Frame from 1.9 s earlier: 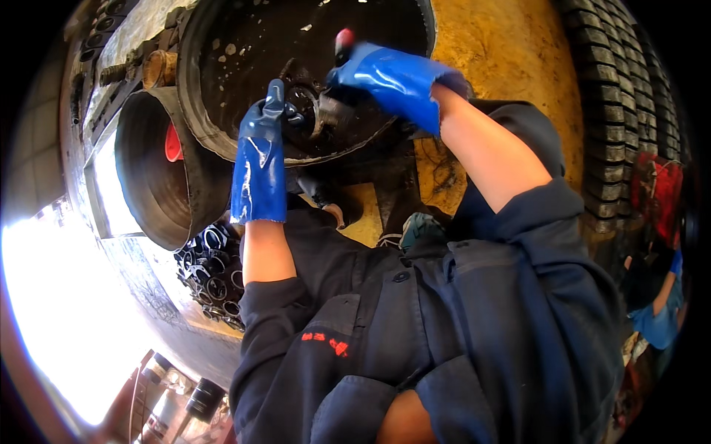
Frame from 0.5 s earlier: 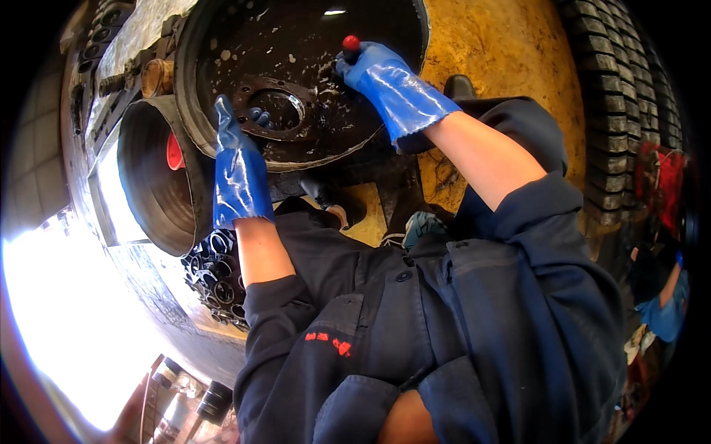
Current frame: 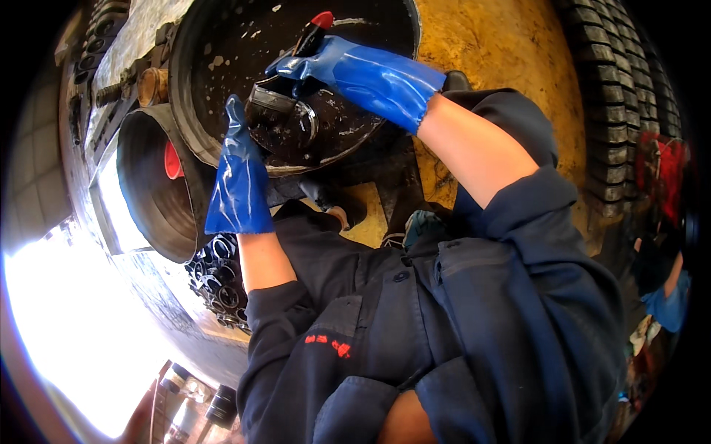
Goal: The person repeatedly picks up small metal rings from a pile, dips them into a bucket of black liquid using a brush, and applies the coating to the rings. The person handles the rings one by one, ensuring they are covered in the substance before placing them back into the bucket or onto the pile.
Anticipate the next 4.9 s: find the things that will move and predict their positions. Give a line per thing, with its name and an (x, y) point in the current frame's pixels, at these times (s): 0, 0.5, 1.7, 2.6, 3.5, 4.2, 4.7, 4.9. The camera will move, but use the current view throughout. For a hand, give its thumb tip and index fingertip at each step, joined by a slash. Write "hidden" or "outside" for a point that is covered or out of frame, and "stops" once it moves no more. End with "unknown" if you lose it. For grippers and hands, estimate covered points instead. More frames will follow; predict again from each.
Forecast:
paintbrush with red-tipped black handle: (291, 69) (320, 41) (314, 72) (288, 88) (271, 93) (323, 57) (299, 49) (319, 60)
black metal flange with shiny ring: (284, 120) (278, 113) (290, 120) (278, 122) (271, 116) (279, 108) (277, 108) (273, 110)
left hand: (238, 113)/(244, 111) (238, 109)/(246, 110) (267, 119)/(280, 110) (263, 98)/(254, 93) (228, 126)/(250, 120) (251, 121)/(246, 116) (251, 123)/(235, 112) (250, 131)/(232, 119)
right hand: (303, 82)/(306, 83) (341, 51)/(331, 47) (314, 74)/(319, 76) (295, 96)/(296, 101) (261, 104)/(264, 95) (315, 61)/(322, 60) (293, 50)/(299, 61) (312, 55)/(312, 66)

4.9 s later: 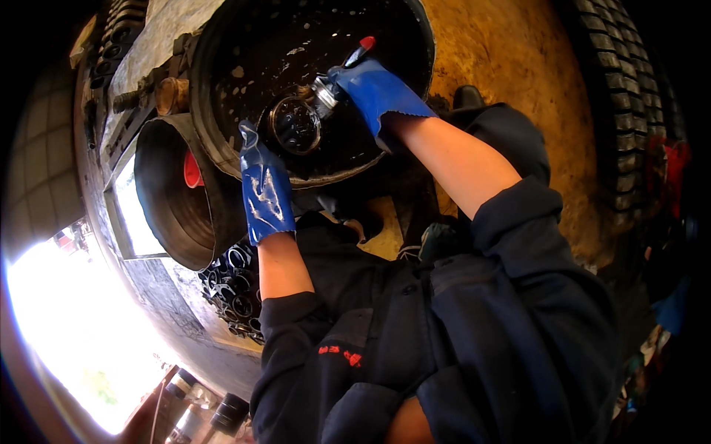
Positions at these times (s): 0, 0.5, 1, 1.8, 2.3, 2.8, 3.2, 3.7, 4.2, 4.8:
paintbrush with red-tipped black handle: (339, 77) (293, 120) (344, 121) (345, 122) (351, 111) (315, 120) (344, 88) (346, 85) (346, 91) (311, 83)
black metal flange with shiny ring: (294, 124) (285, 138) (288, 127) (288, 129) (293, 126) (285, 131) (291, 127) (279, 122) (275, 125) (304, 128)
left hand: (272, 144)/(255, 132) (261, 126)/(252, 117) (256, 157)/(246, 137) (260, 147)/(253, 134) (259, 162)/(251, 147) (263, 167)/(254, 148) (263, 146)/(256, 143) (218, 131)/(253, 118) (218, 137)/(253, 121) (251, 128)/(281, 121)
right hand: (332, 72)/(332, 83) (289, 129)/(278, 116) (339, 127)/(338, 116) (332, 129)/(347, 136) (341, 118)/(349, 112) (307, 119)/(321, 120) (337, 95)/(346, 92) (343, 80)/(344, 93) (337, 92)/(346, 94) (302, 86)/(313, 86)

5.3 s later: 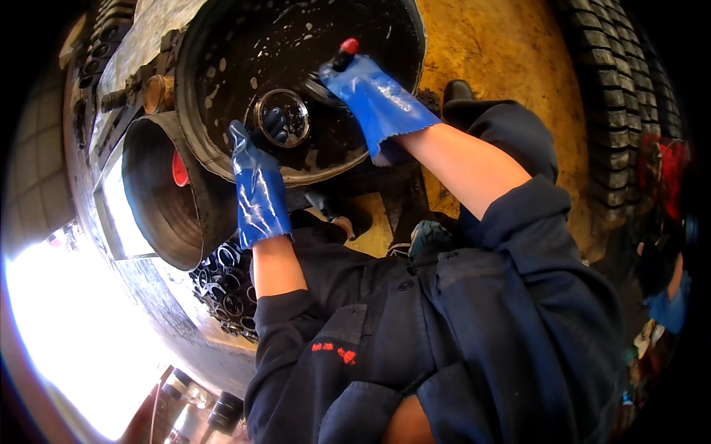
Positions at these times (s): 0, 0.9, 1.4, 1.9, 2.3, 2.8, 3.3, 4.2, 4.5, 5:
paintbrush with red-tipped black handle: (332, 73) (329, 96) (333, 80) (335, 84) (302, 115) (333, 78) (326, 66) (325, 64) (377, 94) (375, 88)
black metal flange with shiny ring: (281, 119) (270, 123) (266, 130) (267, 117) (252, 131) (264, 123) (276, 115) (255, 123) (277, 127) (304, 134)
left hand: (237, 121)/(260, 110) (256, 161)/(251, 153) (229, 140)/(241, 132) (211, 130)/(242, 112) (239, 146)/(249, 136) (242, 148)/(242, 144) (212, 130)/(247, 115) (218, 149)/(230, 135) (230, 137)/(244, 115) (260, 126)/(286, 116)
right hand: (330, 72)/(328, 79) (316, 110)/(314, 105) (324, 82)/(334, 85) (325, 98)/(332, 94) (307, 101)/(306, 104) (325, 74)/(331, 81) (312, 60)/(317, 63) (324, 63)/(327, 65) (363, 94)/(358, 80) (366, 91)/(373, 84)

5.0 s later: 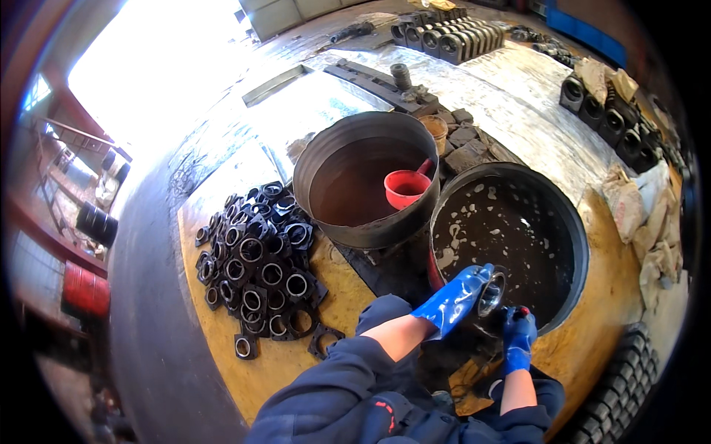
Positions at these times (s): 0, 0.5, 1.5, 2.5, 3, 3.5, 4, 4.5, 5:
black metal flange with shiny ring: (491, 294) (498, 298) (488, 296) (478, 289) (478, 288) (478, 289) (477, 289) (490, 296) (493, 290)
left hand: (489, 265)/(495, 277) (505, 281)/(501, 282) (492, 276)/(491, 277) (489, 271)/(487, 276) (488, 272)/(486, 276) (491, 269)/(488, 275) (491, 268)/(488, 276) (501, 277)/(497, 280) (499, 274)/(486, 282)

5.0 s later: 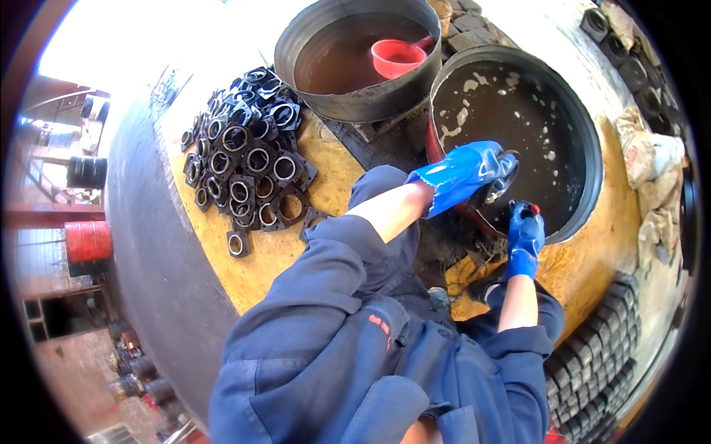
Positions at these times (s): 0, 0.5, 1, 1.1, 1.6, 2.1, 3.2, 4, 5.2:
paintbrush with red-tipped black handle: (524, 211) (520, 208) (518, 202) (524, 207) (526, 195) (542, 187) (556, 185) (563, 183) (596, 203)
black metal flange with shiny ring: (501, 179) (241, 84) (215, 116) (215, 116) (215, 116) (215, 116) hidden hidden hidden
left hand: (512, 158)/(496, 166) (235, 83)/(248, 80) (302, 97)/(316, 99) (368, 92)/(379, 94) (520, 183)/(510, 175) (513, 183)/(502, 152) (491, 138)/(476, 129) (481, 129)/(473, 107) (558, 165)/(555, 158)
right hand: (519, 203)/(522, 207) (520, 201)/(522, 208) (519, 195)/(521, 205) (516, 198)/(517, 207) (522, 197)/(526, 202) (544, 181)/(545, 191) (550, 179)/(548, 183) (561, 179)/(560, 180) (596, 195)/(591, 200)

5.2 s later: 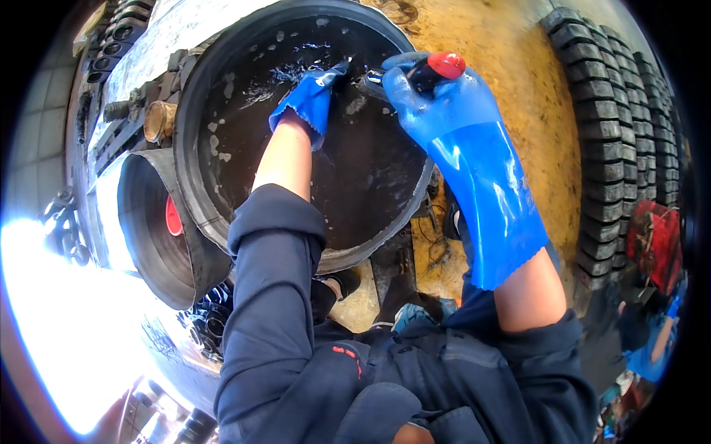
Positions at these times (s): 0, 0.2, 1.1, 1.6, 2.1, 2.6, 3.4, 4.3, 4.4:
paintbrush with red-tipped black handle: (409, 75) (424, 74) (412, 52) (378, 71) (301, 161) (324, 167) (351, 156) (348, 244) (356, 240)
black metal flange with shiny ring: hidden hidden (322, 92) (346, 140) (288, 201) (329, 193) (325, 205) (307, 227) (309, 228)
left hand: (347, 80)/(343, 72) (380, 95)/(371, 88) (348, 125)/(347, 121) (330, 147)/(325, 142) (297, 200)/(290, 182) (327, 202)/(314, 186) (316, 206)/(308, 193) (269, 211)/(297, 201) (270, 210)/(301, 201)
right hand: (390, 76)/(401, 79) (402, 73)/(412, 77) (402, 63)/(413, 67) (368, 68)/(380, 69) (284, 154)/(288, 151) (328, 180)/(334, 175) (335, 154)/(346, 156) (343, 253)/(337, 246) (348, 247)/(341, 239)

